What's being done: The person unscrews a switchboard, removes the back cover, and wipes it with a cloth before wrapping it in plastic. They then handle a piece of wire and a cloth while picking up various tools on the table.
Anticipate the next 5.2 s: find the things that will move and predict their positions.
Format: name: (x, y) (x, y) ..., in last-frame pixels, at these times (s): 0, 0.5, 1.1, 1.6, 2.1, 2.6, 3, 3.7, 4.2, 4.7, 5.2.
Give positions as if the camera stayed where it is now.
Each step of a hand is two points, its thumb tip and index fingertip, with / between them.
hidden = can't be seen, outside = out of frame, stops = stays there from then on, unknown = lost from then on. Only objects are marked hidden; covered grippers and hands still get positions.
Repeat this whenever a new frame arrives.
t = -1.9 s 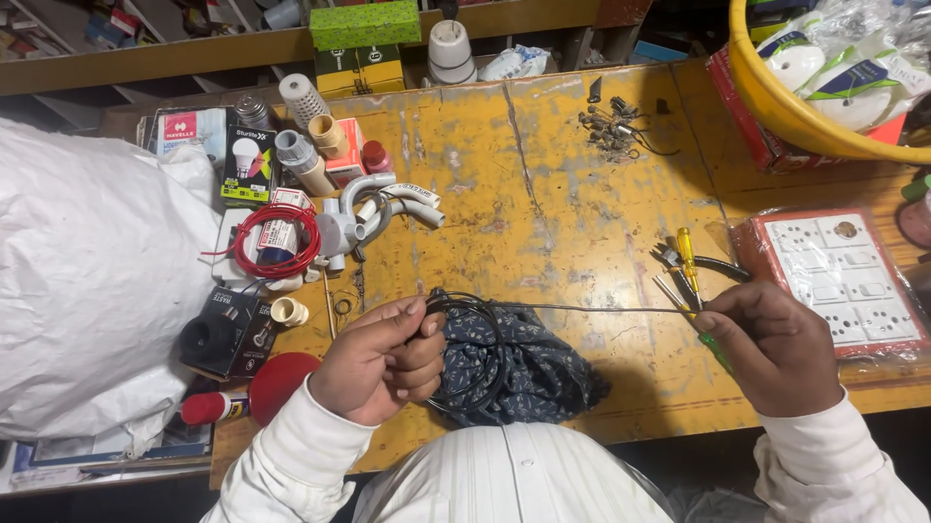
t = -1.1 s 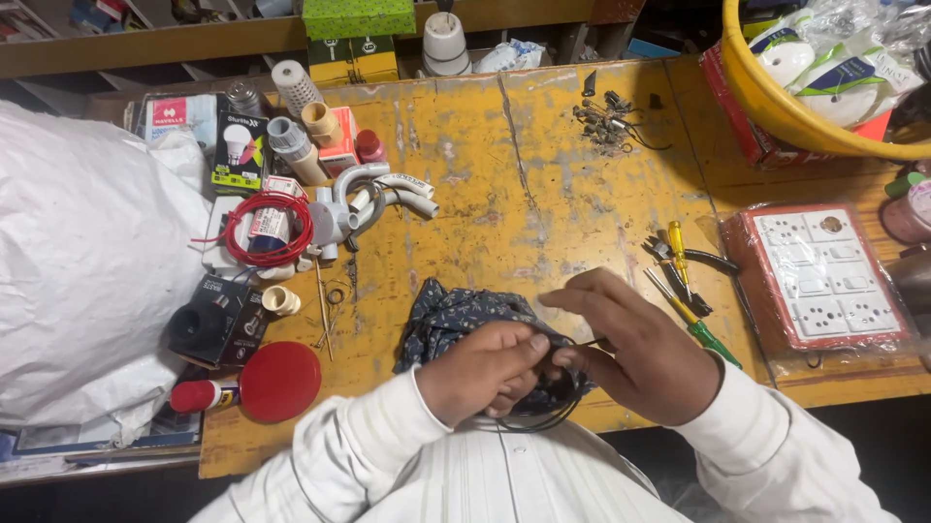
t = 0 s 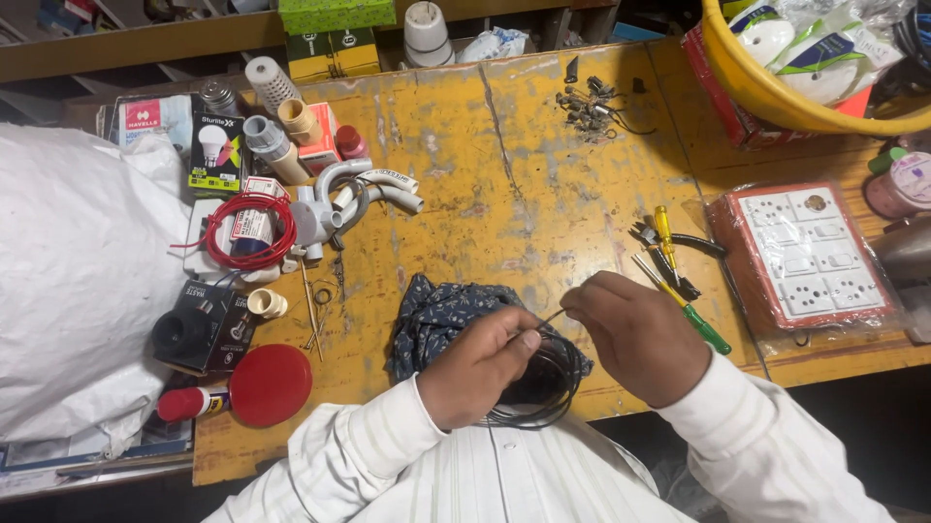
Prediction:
coil of black wire: (532, 381) (542, 373) (537, 373) (536, 384) (519, 393) (539, 403) (538, 319) hidden hidden hidden hidden
dark blue patterned cloth: (451, 323) (451, 323) (451, 323) (451, 323) (451, 323) (451, 323) (451, 323) (451, 323) (451, 323) (451, 323) (459, 343)
round red plastic lid: (271, 385) (271, 385) (271, 385) (271, 385) (271, 385) (271, 385) (271, 385) (271, 385) (271, 385) (273, 352) (348, 337)
left hand: (534, 341)/(545, 351) (537, 349)/(527, 333) (540, 355)/(531, 360) (531, 352)/(521, 359) (504, 353)/(514, 383) (489, 351)/(487, 381) (489, 291)/(499, 311) (466, 335)/(462, 331) (366, 381)/(347, 360) (309, 413)/(284, 335) (322, 313)/(401, 300)
right hand: (584, 320)/(572, 309) (565, 337)/(548, 334) (563, 355)/(552, 341) (551, 356)/(548, 347) (586, 361)/(576, 383) (580, 384)/(582, 391) (586, 340)/(576, 298) outside (497, 379)/(478, 321) (524, 351)/(519, 318) (489, 372)/(473, 300)

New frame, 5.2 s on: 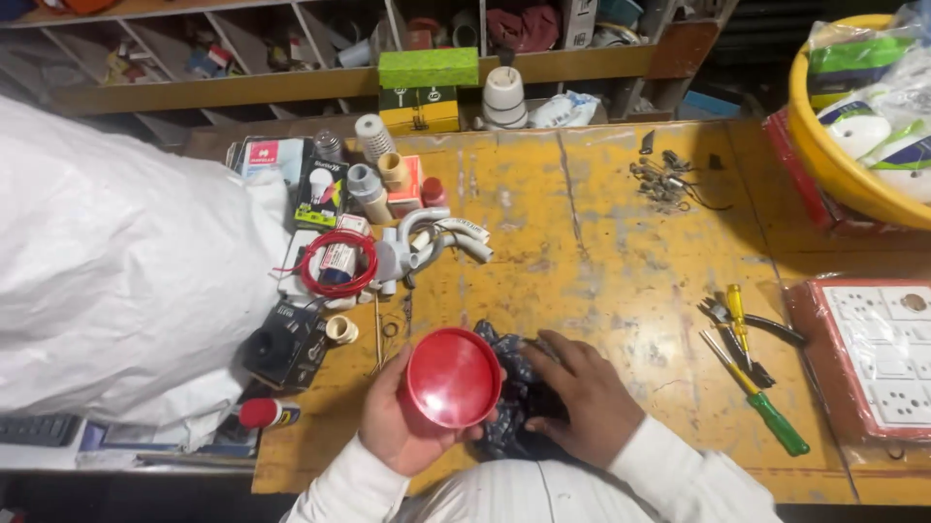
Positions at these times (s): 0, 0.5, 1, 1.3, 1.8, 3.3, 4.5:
dark blue patterned cloth: (516, 392) (558, 359) (539, 399) (561, 391) (549, 359) (535, 396) (535, 396)
round red plastic lid: (454, 378) (500, 394) (509, 375) (508, 358) (486, 293) outside outside
plastic-wrapped orange and white switchboard: (876, 360) (876, 360) (876, 360) (876, 360) (876, 360) (906, 336) (920, 333)
left hand: (401, 345)/(470, 343) (483, 344)/(524, 339) (493, 333)/(526, 334) (491, 312)/(514, 316) (456, 300)/(488, 282) (483, 393)/(488, 379) (480, 409)/(469, 386)
right hand: (542, 425)/(535, 353) (536, 389)/(509, 355) (547, 372)/(539, 359) (596, 365)/(595, 332) (530, 405)/(516, 393) (830, 354)/(846, 343) (761, 360)/(771, 363)

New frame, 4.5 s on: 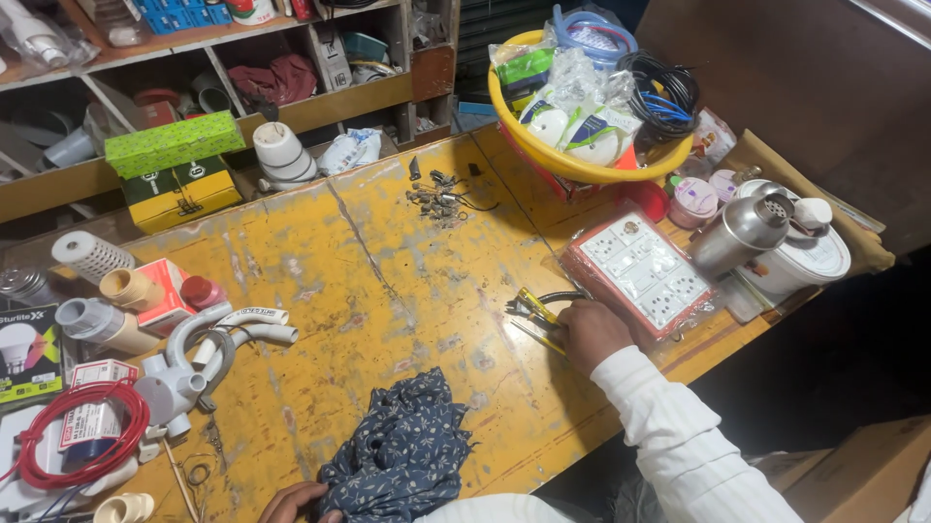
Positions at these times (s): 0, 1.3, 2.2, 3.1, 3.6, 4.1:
dark blue patterned cloth: (400, 450) (400, 450) (400, 450) (400, 450) (400, 450) (430, 429)
black-handled pliers: (541, 309) (649, 263) (643, 252) (555, 321) (510, 379) (510, 379)
small yellow screwdriver: (537, 305) (662, 250) (649, 248) (572, 309) (546, 333) hidden
green-handled screwdriver: (545, 341) (563, 351) (659, 269) (590, 316) (563, 358) hidden
left hand: (343, 500)/(324, 481) (341, 499)/(323, 486) (346, 498)/(328, 482) (323, 518)/(314, 493) (191, 515)/(173, 503) outside
right hand: (557, 335)/(564, 334) (575, 359)/(584, 344) (646, 278)/(656, 263) (589, 335)/(600, 300) (448, 448)/(449, 417) (453, 440)/(437, 414)

